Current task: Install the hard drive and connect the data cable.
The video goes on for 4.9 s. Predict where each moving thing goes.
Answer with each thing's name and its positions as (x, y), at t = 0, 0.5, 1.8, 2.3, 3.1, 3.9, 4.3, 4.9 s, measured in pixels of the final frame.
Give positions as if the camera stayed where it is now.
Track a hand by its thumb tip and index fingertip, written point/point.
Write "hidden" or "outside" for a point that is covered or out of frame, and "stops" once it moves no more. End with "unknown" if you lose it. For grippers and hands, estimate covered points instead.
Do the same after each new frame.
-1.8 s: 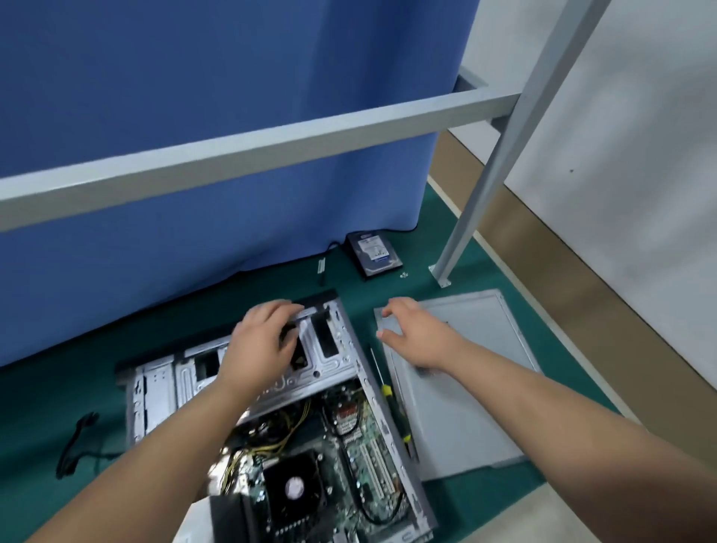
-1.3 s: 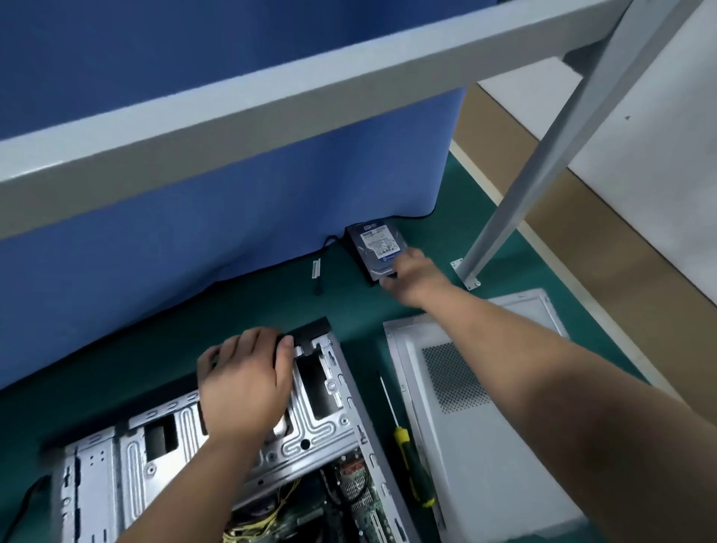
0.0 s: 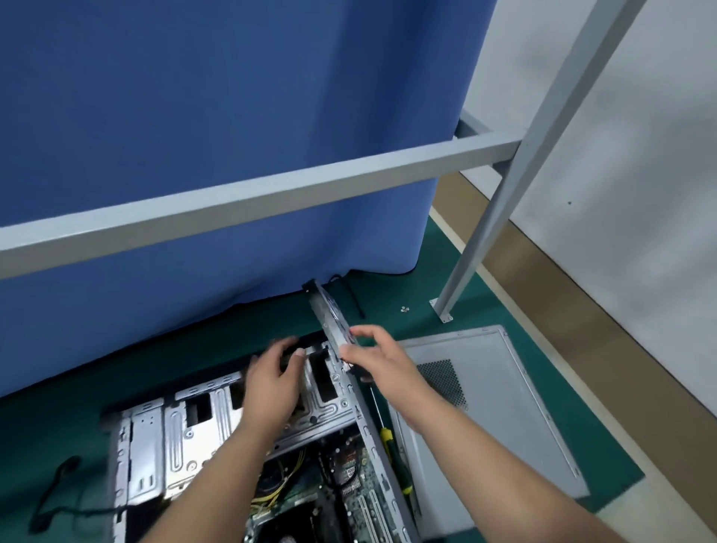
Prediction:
hard disk drive: (335, 325) (300, 434) (325, 485) (313, 446) (310, 406) (313, 392) stops
left hand: (301, 351)/(301, 341) (265, 429)/(270, 431) (302, 457)/(310, 461) (301, 451)/(306, 449) (300, 454)/(307, 416) (307, 415)/(307, 397) (347, 340)/(340, 329) (340, 343)/(337, 334)
right hand: (340, 349)/(345, 341) (347, 430)/(321, 436) (359, 509)/(346, 477) (341, 455)/(343, 430) (331, 441)/(330, 412) (367, 385)/(366, 375) (406, 338)/(410, 324) (409, 313)/(402, 315)

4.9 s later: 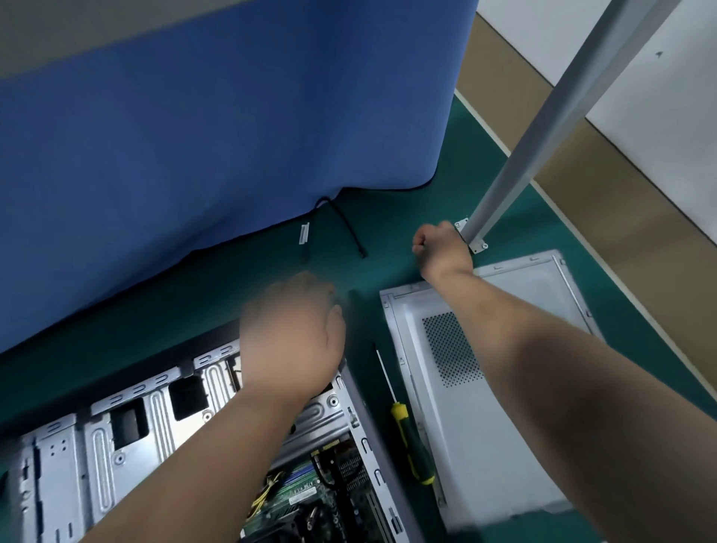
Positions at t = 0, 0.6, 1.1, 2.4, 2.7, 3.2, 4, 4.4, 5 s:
green and yellow screwdriver: (406, 427) (406, 427) (406, 427) (406, 427) (406, 423) (333, 441) (319, 449) (314, 453) (306, 460)
small silver screw: hidden (391, 307) (322, 446) (250, 450) (250, 449) (221, 445) (154, 540) (159, 520) (152, 522)
left hand: (326, 309)/(322, 292) (340, 320)/(338, 295) (320, 457)/(329, 451) (253, 447)/(249, 452) (250, 448)/(247, 450) (194, 469)/(198, 457) outside/(178, 513) (161, 537)/(180, 491) (147, 542)/(178, 503)
right hand: (428, 245)/(419, 248) (391, 311)/(388, 308) (324, 446)/(338, 420) (440, 447)/(422, 438) (433, 447)/(423, 453) (351, 496)/(347, 471) (344, 480)/(354, 430) (338, 489)/(349, 441) (309, 501)/(342, 455)

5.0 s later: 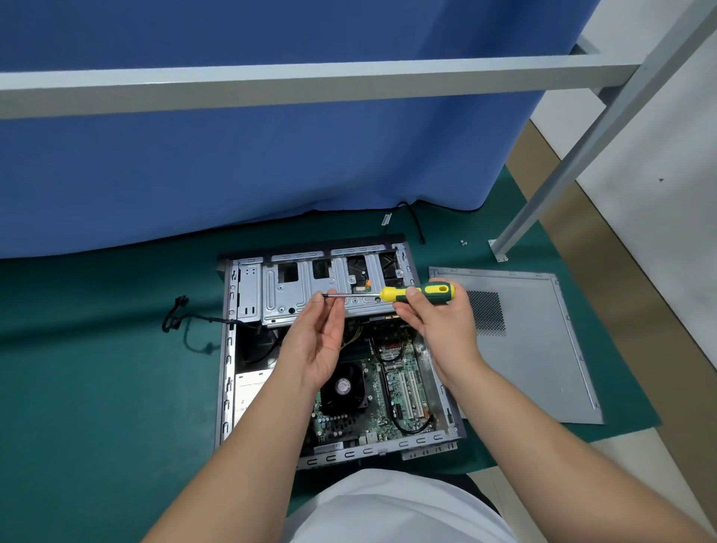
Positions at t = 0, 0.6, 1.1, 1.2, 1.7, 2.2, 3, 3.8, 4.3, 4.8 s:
green and yellow screwdriver: (400, 294) (409, 268) (387, 241) (382, 241) (352, 238) (345, 238) (358, 242) stops
small silver screw: (324, 296) (343, 282) (354, 272) (351, 274) (347, 277) (346, 280) (349, 278) stops
left hand: (326, 298)/(331, 297) (328, 300)/(331, 294) (329, 323)/(328, 287) (327, 323)/(328, 287) (324, 327)/(328, 287) stops
right hand: (413, 289)/(426, 283) (423, 263)/(438, 253) (397, 236)/(409, 216) (392, 237)/(403, 215) (362, 220)/(354, 202) (339, 216)/(344, 209) (351, 243)/(350, 221) (349, 242)/(347, 223) (364, 227)/(352, 223) (345, 220)/(375, 219)

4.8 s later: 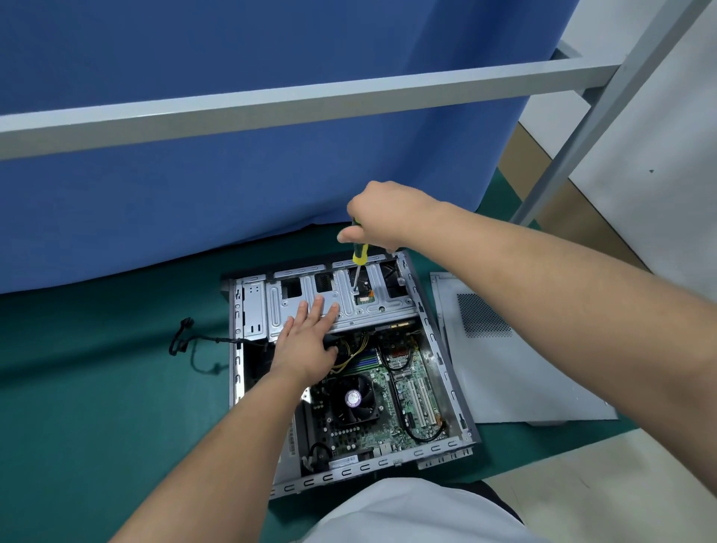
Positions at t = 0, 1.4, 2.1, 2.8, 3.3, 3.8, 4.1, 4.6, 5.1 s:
green and yellow screwdriver: (361, 253) (357, 257) (384, 270) (482, 259) (470, 246) (462, 248) (451, 252) (423, 285) (391, 334)
small silver screw: hidden hidden hidden hidden hidden hidden (429, 258) (393, 304) (327, 291)
left hand: (333, 345)/(334, 299) (333, 345)/(334, 299) (346, 284)/(357, 292) (403, 251)/(395, 237) (400, 254)/(391, 242) (402, 256)/(392, 244) (407, 258)/(410, 252) (398, 308)/(396, 306) (329, 293)/(323, 291)
right hand: (344, 232)/(373, 230) (359, 244)/(352, 244) (390, 279)/(396, 268) (471, 259)/(472, 269) (463, 246)/(462, 248) (454, 251)/(451, 254) (429, 259)/(427, 259) (392, 305)/(398, 302) (378, 346)/(375, 346)

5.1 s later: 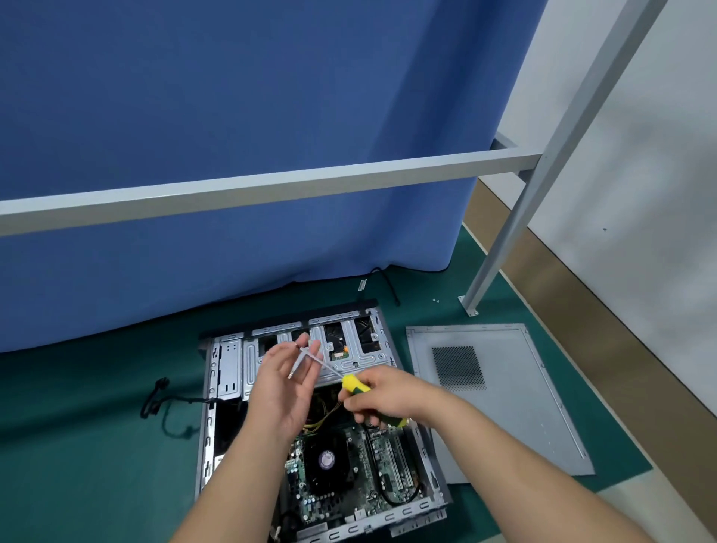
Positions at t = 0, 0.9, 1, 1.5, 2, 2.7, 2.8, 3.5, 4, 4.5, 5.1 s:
green and yellow screwdriver: (360, 390) (360, 348) (360, 348) (360, 348) (360, 346) (379, 348) (391, 335) (405, 289) (395, 290) (385, 294) (377, 296)
small silver screw: (299, 348) (284, 364) (284, 364) (284, 359) (288, 358) (305, 353) (326, 339) (376, 325) stops
left hand: (301, 349)/(295, 348) (287, 367)/(287, 357) (286, 367)/(287, 357) (287, 363)/(294, 356) (291, 362)/(295, 356) (346, 357)/(354, 356) (359, 362)/(363, 362) (362, 379)/(364, 342) stops
right hand: (347, 402)/(345, 402) (374, 342)/(380, 330) (374, 342)/(380, 330) (375, 342)/(381, 334) (375, 339)/(382, 333) (396, 336)/(404, 338) (413, 324)/(418, 326) (408, 275)/(414, 257) (394, 279)/(397, 258) (380, 285)/(382, 261) (363, 269)/(379, 275)

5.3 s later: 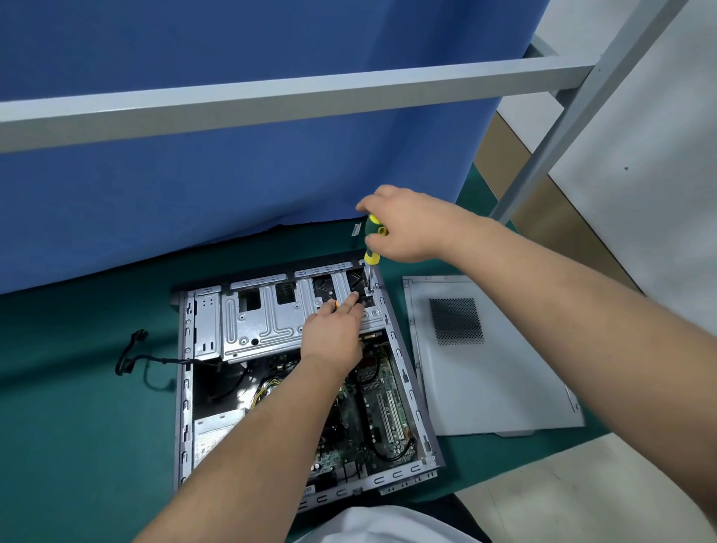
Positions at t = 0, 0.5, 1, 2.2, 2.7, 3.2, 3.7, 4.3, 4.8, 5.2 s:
right hand: (366, 233)/(363, 219) (379, 247)/(373, 242) (364, 229)/(387, 239) (362, 237)/(393, 241) (353, 245)/(386, 237) (374, 255)/(366, 236) (369, 246)/(377, 237) (355, 245)/(387, 236) (379, 259)/(369, 243) (376, 257)/(365, 239)

